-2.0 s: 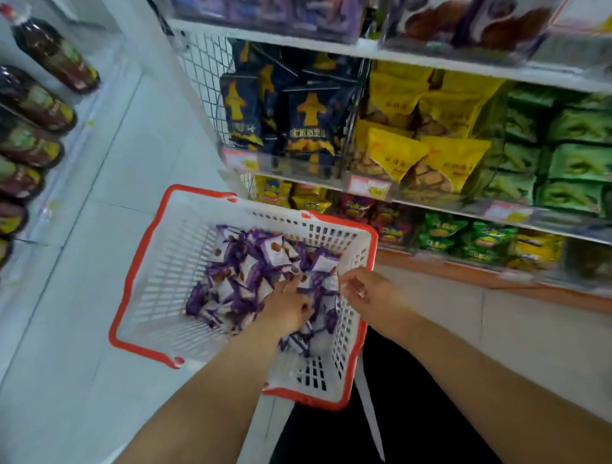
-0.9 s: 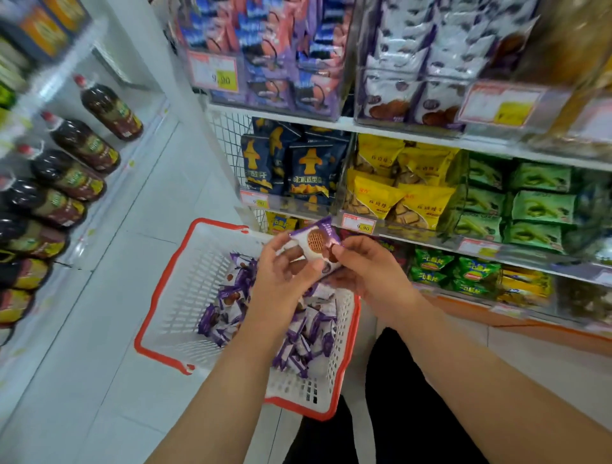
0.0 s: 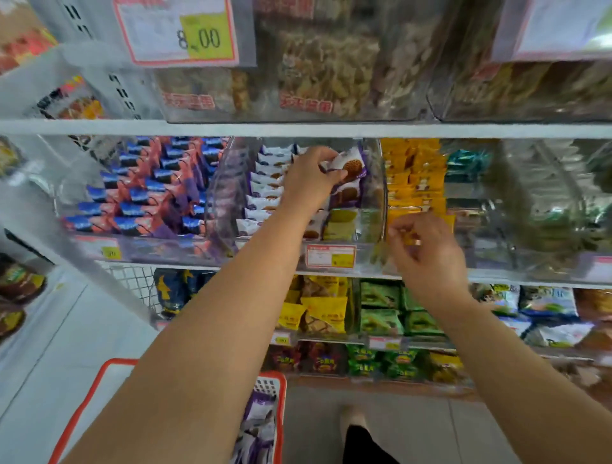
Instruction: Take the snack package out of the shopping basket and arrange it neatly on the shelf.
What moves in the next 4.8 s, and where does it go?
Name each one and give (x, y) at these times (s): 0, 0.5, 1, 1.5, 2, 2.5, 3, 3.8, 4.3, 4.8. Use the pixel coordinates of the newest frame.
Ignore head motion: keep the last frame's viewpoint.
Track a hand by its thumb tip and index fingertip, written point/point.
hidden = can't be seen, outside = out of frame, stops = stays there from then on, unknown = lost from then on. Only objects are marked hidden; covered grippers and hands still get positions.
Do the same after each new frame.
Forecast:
purple and white snack packet: (348, 166) (351, 202) (347, 204) stops
purple and white snack packet: hidden hidden hidden hidden hidden (243, 445) (263, 375) (345, 199) (353, 214) (352, 220)
left hand: (343, 170)/(333, 154) (346, 196)/(344, 185) (346, 201)/(338, 175) (223, 371)/(227, 368) outside/(266, 457) (229, 437)/(236, 444) (253, 375)/(257, 365) (337, 193)/(338, 174) (356, 210)/(355, 201) (346, 229)/(350, 200)
right hand: (393, 228)/(391, 228) (389, 230)/(392, 234) (379, 248)/(382, 248) (251, 409)/(252, 404) (274, 442)/(267, 436) (274, 429)/(264, 428) (257, 378)/(275, 353) (378, 212)/(382, 201) (396, 223)/(397, 211) (396, 226)/(394, 215)

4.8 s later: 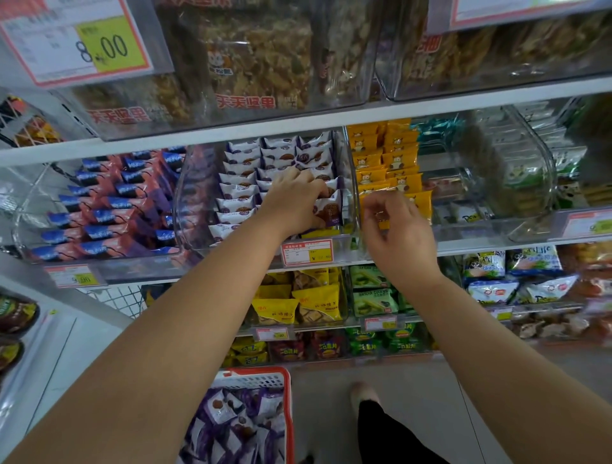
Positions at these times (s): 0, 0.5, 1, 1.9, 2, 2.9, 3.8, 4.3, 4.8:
purple and white snack packet: (329, 209) (330, 203) (327, 205) (325, 187) (326, 191) (324, 204) stops
purple and white snack packet: hidden hidden hidden hidden hidden hidden hidden outside (220, 363)
left hand: (324, 219)/(325, 188) (324, 214)/(325, 182) (317, 209)/(313, 192) (313, 185)/(311, 171) (315, 195)/(312, 183) (282, 225)/(283, 220) outside outside/(184, 450) (224, 385)/(222, 367)
right hand: (370, 211)/(367, 200) (369, 214)/(367, 201) (353, 251)/(347, 241) (375, 255)/(369, 247) (375, 255)/(369, 247) (308, 292)/(302, 283) outside (210, 430)/(199, 448) (231, 372)/(236, 355)

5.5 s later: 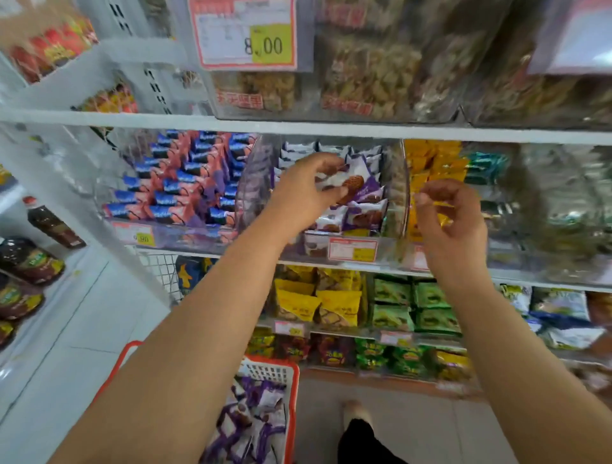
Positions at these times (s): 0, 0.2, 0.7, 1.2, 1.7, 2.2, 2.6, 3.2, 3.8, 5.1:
purple and white snack packet: (348, 184) (367, 189) (370, 220) (365, 223) (365, 217) stops
purple and white snack packet: hidden hidden hidden hidden hidden hidden hidden (230, 421) (302, 338) (371, 230)
left hand: (345, 188)/(341, 164) (362, 191)/(361, 169) (365, 215)/(367, 202) (364, 220)/(367, 200) (277, 277)/(281, 273) (211, 457)/(214, 440) (231, 454)/(233, 423) (232, 432)/(216, 430) (303, 334)/(285, 300) (355, 221)/(358, 204)
right hand: (422, 194)/(427, 187) (403, 219)/(412, 207) (398, 221)/(410, 207) (418, 221)/(433, 207) (293, 328)/(292, 327) (251, 443)/(256, 436) (259, 439)/(267, 440) (249, 401)/(251, 395) (312, 338)/(315, 315) (414, 234)/(417, 220)

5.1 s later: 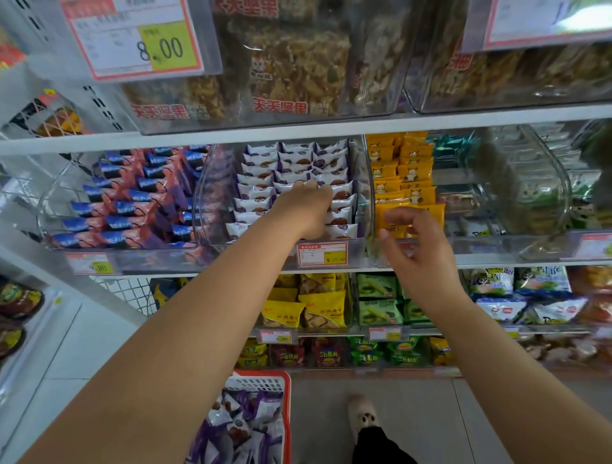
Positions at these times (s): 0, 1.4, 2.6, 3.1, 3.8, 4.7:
purple and white snack packet: (339, 232) hidden hidden (322, 234) hidden hidden
purple and white snack packet: hidden hidden outside (281, 339) (345, 227) (340, 225)
left hand: (325, 222)/(327, 203) outside outside (277, 353)/(276, 319) (333, 228)/(337, 213) (324, 221)/(330, 229)
right hand: (383, 232)/(385, 216) (249, 444)/(250, 452) (210, 453)/(219, 435) (294, 339)/(300, 324) (409, 231)/(412, 223) (355, 208)/(340, 206)

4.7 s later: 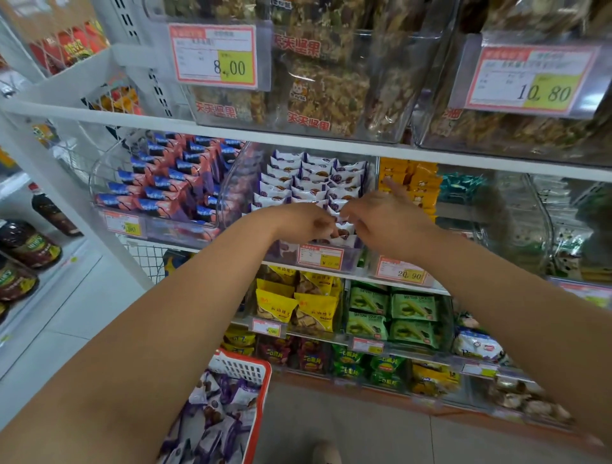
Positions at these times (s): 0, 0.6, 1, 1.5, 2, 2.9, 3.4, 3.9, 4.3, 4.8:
purple and white snack packet: (342, 232) (332, 235) (329, 236) (329, 234) (331, 235) stops
left hand: (329, 226)/(334, 235) (313, 219)/(322, 222) (319, 225)/(317, 225) (313, 224)/(311, 223) (326, 233)/(327, 218) (325, 203)/(319, 215) (308, 200)/(300, 213) (337, 187)/(337, 188) (327, 178)/(329, 179) (331, 174)/(331, 173)
right hand: (358, 219)/(346, 216) (367, 240)/(343, 238) (355, 236)/(338, 241) (356, 234)/(340, 240) (357, 244)/(332, 232) (380, 240)/(353, 225) (347, 224)/(349, 226) (377, 189)/(362, 181) (380, 193)/(363, 189) (377, 191)/(361, 190)

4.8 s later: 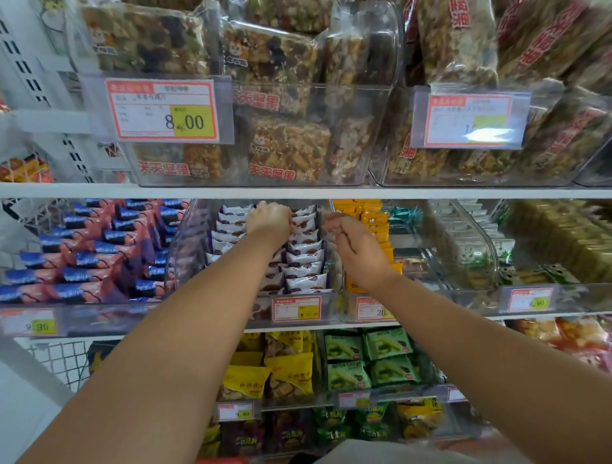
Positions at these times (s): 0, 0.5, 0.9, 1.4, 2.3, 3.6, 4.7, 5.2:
purple and white snack packet: hidden hidden hidden hidden hidden (207, 389) (229, 196) (230, 197)
left hand: (286, 222)/(285, 221) (292, 215)/(291, 218) (291, 229)/(295, 236) (267, 256)/(275, 254) outside (188, 404)/(182, 376) (198, 277)/(182, 245) (195, 281)/(179, 245)
right hand: (339, 232)/(322, 233) (338, 232)/(323, 233) (340, 232)/(323, 233) (336, 257)/(321, 248) outside (204, 386)/(213, 379) (236, 203)/(245, 198) (239, 200)/(253, 195)

